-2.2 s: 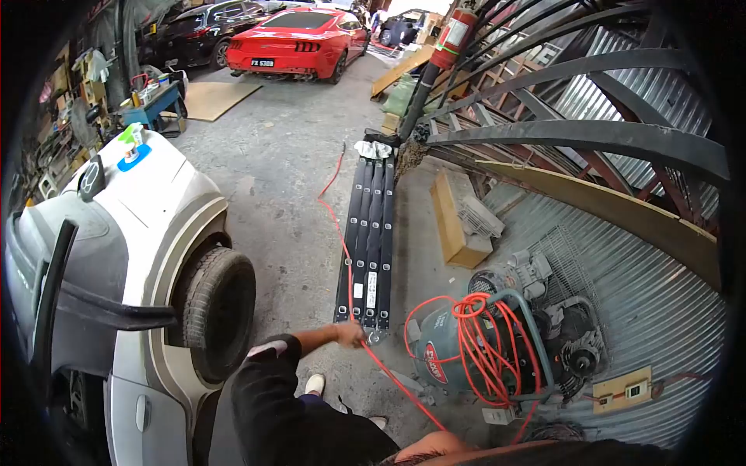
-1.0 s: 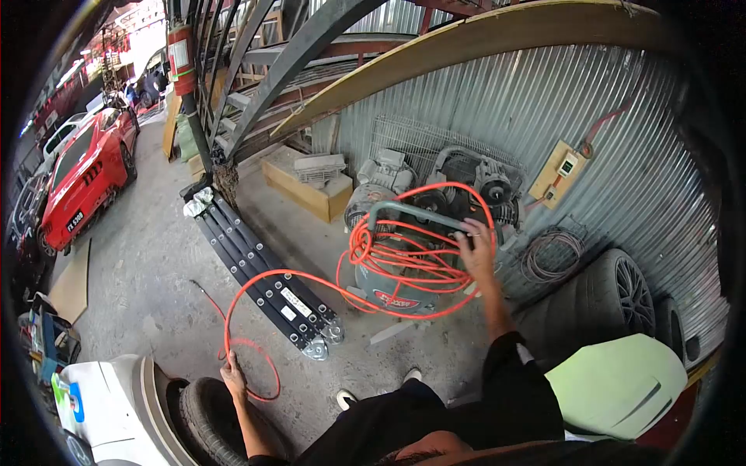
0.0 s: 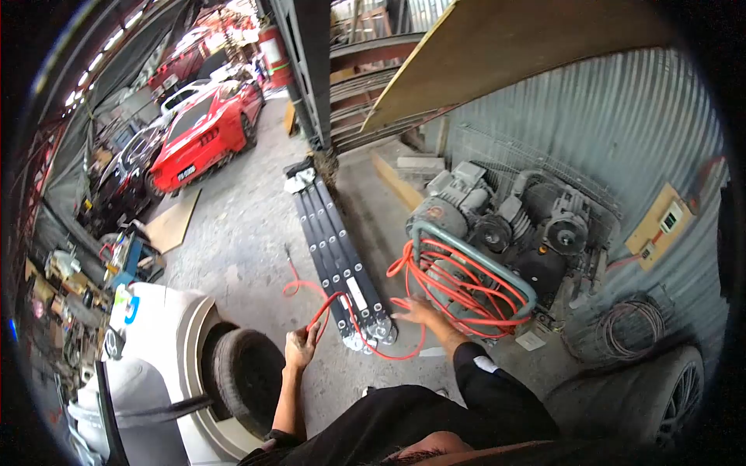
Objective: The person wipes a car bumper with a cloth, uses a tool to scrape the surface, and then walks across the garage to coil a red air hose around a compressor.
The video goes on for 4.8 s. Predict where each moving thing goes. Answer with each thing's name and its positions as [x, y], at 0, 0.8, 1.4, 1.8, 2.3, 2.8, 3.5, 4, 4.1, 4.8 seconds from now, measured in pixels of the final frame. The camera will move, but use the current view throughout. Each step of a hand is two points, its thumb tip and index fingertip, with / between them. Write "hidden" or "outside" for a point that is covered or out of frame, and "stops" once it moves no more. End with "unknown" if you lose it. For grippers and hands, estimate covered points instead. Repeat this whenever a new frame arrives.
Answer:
red air hose: [437, 283] [389, 267] [347, 240] [399, 273] [444, 289] [462, 302] [459, 302] [440, 301] [447, 295] [436, 290]
left hand: [316, 326]/[309, 339] [198, 298]/[201, 314] [212, 277]/[215, 292] [262, 261]/[260, 277] [308, 264]/[307, 276] [503, 284]/[504, 277] [515, 364]/[514, 350] [365, 375]/[362, 371] [342, 380]/[341, 373] [305, 259]/[302, 268]
right hand: [393, 317]/[402, 298] [357, 299]/[373, 292] [413, 204]/[413, 218] [524, 350]/[510, 355] [462, 364]/[459, 370] [470, 330]/[462, 332] [524, 385]/[513, 386] [544, 363]/[532, 372] [539, 372]/[525, 375] [471, 327]/[463, 329]

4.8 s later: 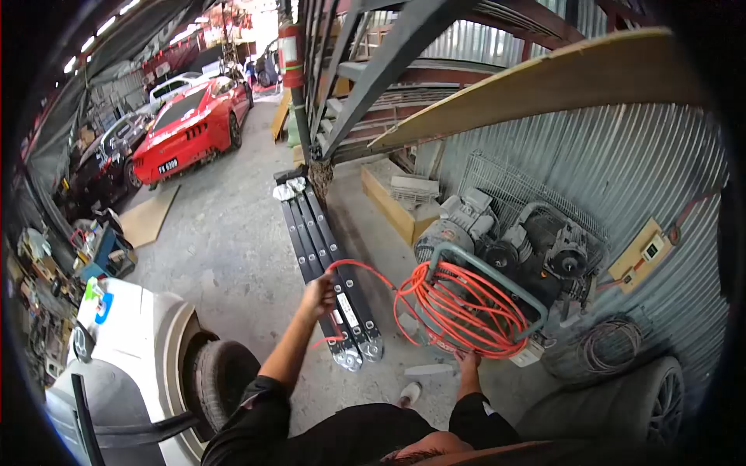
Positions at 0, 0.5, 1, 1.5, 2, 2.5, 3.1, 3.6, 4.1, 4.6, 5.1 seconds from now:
red air hose: [455, 309] [473, 304] [477, 306] [465, 299] [471, 306] [486, 327] [507, 330] [484, 305] [463, 310] [460, 304] [452, 311]
left hand: [330, 273]/[326, 282] [454, 232]/[455, 237] [486, 250]/[483, 252] [481, 256]/[479, 251] [482, 252]/[478, 257] [490, 258]/[480, 260] [503, 262]/[486, 267] [501, 273]/[499, 263] [397, 380]/[391, 379] [329, 456]/[327, 464] [288, 438]/[289, 442]
right hand: [476, 345]/[467, 347] [474, 345]/[468, 345] [449, 345]/[444, 347] [421, 319]/[422, 320] [446, 383]/[448, 390] outside [580, 457]/outside [585, 398]/[576, 416] [519, 414]/[512, 421] [507, 411]/[507, 416] [408, 409]/[408, 415]

